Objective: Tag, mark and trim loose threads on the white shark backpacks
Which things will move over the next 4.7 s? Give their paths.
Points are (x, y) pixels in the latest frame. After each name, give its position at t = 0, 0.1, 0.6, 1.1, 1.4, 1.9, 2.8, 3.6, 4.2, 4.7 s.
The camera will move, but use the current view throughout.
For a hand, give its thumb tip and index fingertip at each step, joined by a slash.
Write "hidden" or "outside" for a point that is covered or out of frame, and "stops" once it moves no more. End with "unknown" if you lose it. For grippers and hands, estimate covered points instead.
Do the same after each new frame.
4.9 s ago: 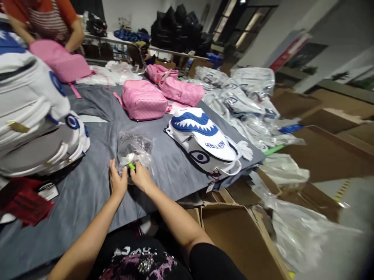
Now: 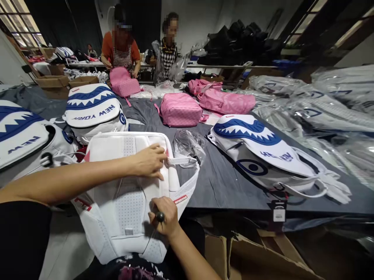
green pen-shaped tool: (159, 215) (157, 204) (175, 188) (173, 178) (171, 179) (169, 176) (168, 172) (166, 176) (160, 187) (150, 204)
white shark backpack: (131, 194) (131, 199) (128, 188) (125, 181) (124, 177) (123, 175) (124, 173) (122, 179) (118, 205) (133, 219)
left hand: (164, 182)/(156, 171) (158, 172)/(150, 163) (149, 165)/(145, 157) (153, 178)/(149, 172) (152, 179)/(148, 175) (151, 177)/(148, 175) (151, 177)/(148, 175) (150, 180)/(146, 175) (146, 173)/(140, 164) (136, 183)/(137, 181)
right hand: (151, 213)/(150, 206) (149, 203)/(149, 203) (158, 188)/(158, 192) (167, 167)/(165, 170) (161, 170)/(163, 179) (159, 169)/(160, 177) (158, 167)/(160, 176) (156, 170)/(158, 178) (152, 178)/(155, 167) (144, 191)/(139, 183)

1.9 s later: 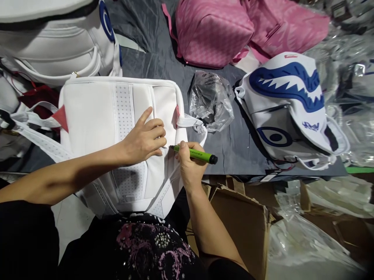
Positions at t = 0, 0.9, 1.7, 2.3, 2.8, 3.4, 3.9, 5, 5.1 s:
green pen-shaped tool: (196, 154) (194, 148) (191, 153) (189, 176) (176, 204) (178, 212) (181, 155) (180, 143) (181, 143)
white shark backpack: (122, 146) (123, 143) (120, 152) (122, 193) (148, 216) (149, 200) (146, 186) (152, 172) (153, 172)
left hand: (165, 150)/(159, 145) (165, 150)/(158, 145) (164, 154)/(156, 145) (160, 148)/(151, 134) (150, 172)/(150, 165) (155, 153)/(193, 123) (163, 145)/(187, 120) (168, 143)/(188, 119) (166, 141)/(187, 119)
right hand: (181, 142)/(178, 151) (179, 138)/(179, 150) (176, 142)/(176, 153) (179, 165)/(184, 146) (165, 184)/(159, 177) (163, 195)/(159, 185) (166, 153)/(187, 130) (177, 152)/(185, 126) (177, 152)/(185, 127)

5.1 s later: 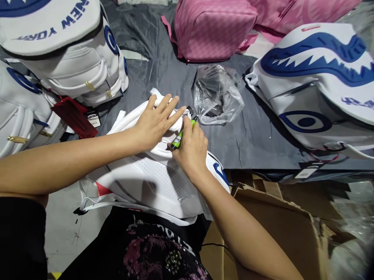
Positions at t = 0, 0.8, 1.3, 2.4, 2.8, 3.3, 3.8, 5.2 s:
green pen-shaped tool: (182, 134) (179, 129) (178, 150) (175, 151) (175, 151) (171, 152) (162, 153) (158, 146)
white shark backpack: (157, 163) (156, 169) (156, 167) (152, 165) (152, 165) (149, 166) (154, 174) (163, 177)
left hand: (167, 133)/(185, 109) (158, 134)/(177, 102) (158, 129)/(175, 103) (159, 129)/(176, 103) (159, 128)/(175, 103) (159, 127)/(176, 103) (149, 139)/(172, 97) (139, 134)/(162, 96)
right hand: (180, 143)/(184, 117) (170, 134)/(180, 113) (171, 153)/(165, 146) (171, 152)/(161, 148) (169, 152)/(162, 147) (165, 152)/(160, 144) (157, 153)/(153, 142) (152, 146)/(148, 137)

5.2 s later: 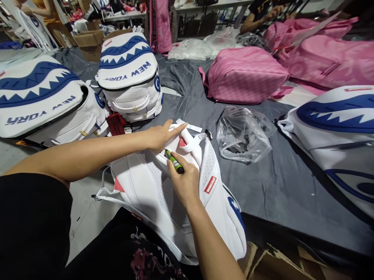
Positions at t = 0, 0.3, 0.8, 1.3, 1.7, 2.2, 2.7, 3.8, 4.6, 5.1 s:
green pen-shaped tool: (175, 163) (176, 161) (178, 161) (176, 164) (171, 157) (174, 158) (174, 158) (173, 157) (171, 156) (258, 150)
white shark backpack: (172, 193) (174, 192) (176, 192) (179, 193) (181, 191) (180, 189) (180, 190) (176, 187) (175, 183) (164, 179)
left hand: (161, 149)/(188, 125) (162, 147)/(188, 125) (163, 146)/(188, 124) (164, 143)/(187, 122) stops
right hand: (170, 161)/(169, 153) (170, 159)/(170, 151) (173, 159)/(172, 150) (168, 162)/(166, 154) (169, 157)/(166, 148) (170, 156)/(167, 147) (169, 156)/(167, 147) (167, 155)/(164, 147) (167, 155)/(164, 147) (254, 152)/(247, 144)

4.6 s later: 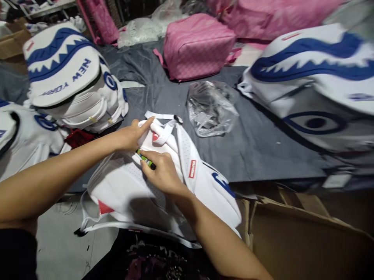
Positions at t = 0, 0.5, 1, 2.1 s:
green pen-shaped tool: (147, 160) (223, 125) (229, 127) (174, 149)
white shark backpack: (161, 185) (149, 185) (153, 185) (151, 197)
left hand: (137, 147)/(152, 118) (136, 145)/(151, 119) (137, 148)/(152, 119) (134, 144)/(130, 123)
right hand: (142, 161)/(136, 153) (220, 129)/(212, 122) (204, 122)/(205, 119) (162, 148)/(159, 147)

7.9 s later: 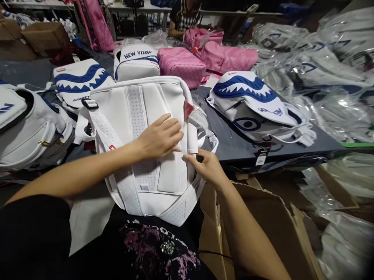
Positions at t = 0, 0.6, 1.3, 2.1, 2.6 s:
green pen-shaped tool: (199, 158) (189, 156) (190, 155) (200, 130) (195, 132)
white shark backpack: (146, 148) (146, 147) (150, 148) (159, 147) (156, 144)
left hand: (180, 155)/(179, 140) (169, 128)/(158, 120) (160, 131)/(165, 127) (165, 119)/(165, 122) (162, 121)/(162, 122)
right hand: (185, 156)/(183, 157) (178, 150)/(183, 159) (181, 152)/(188, 159) (175, 121)/(174, 125) (168, 122)/(167, 125)

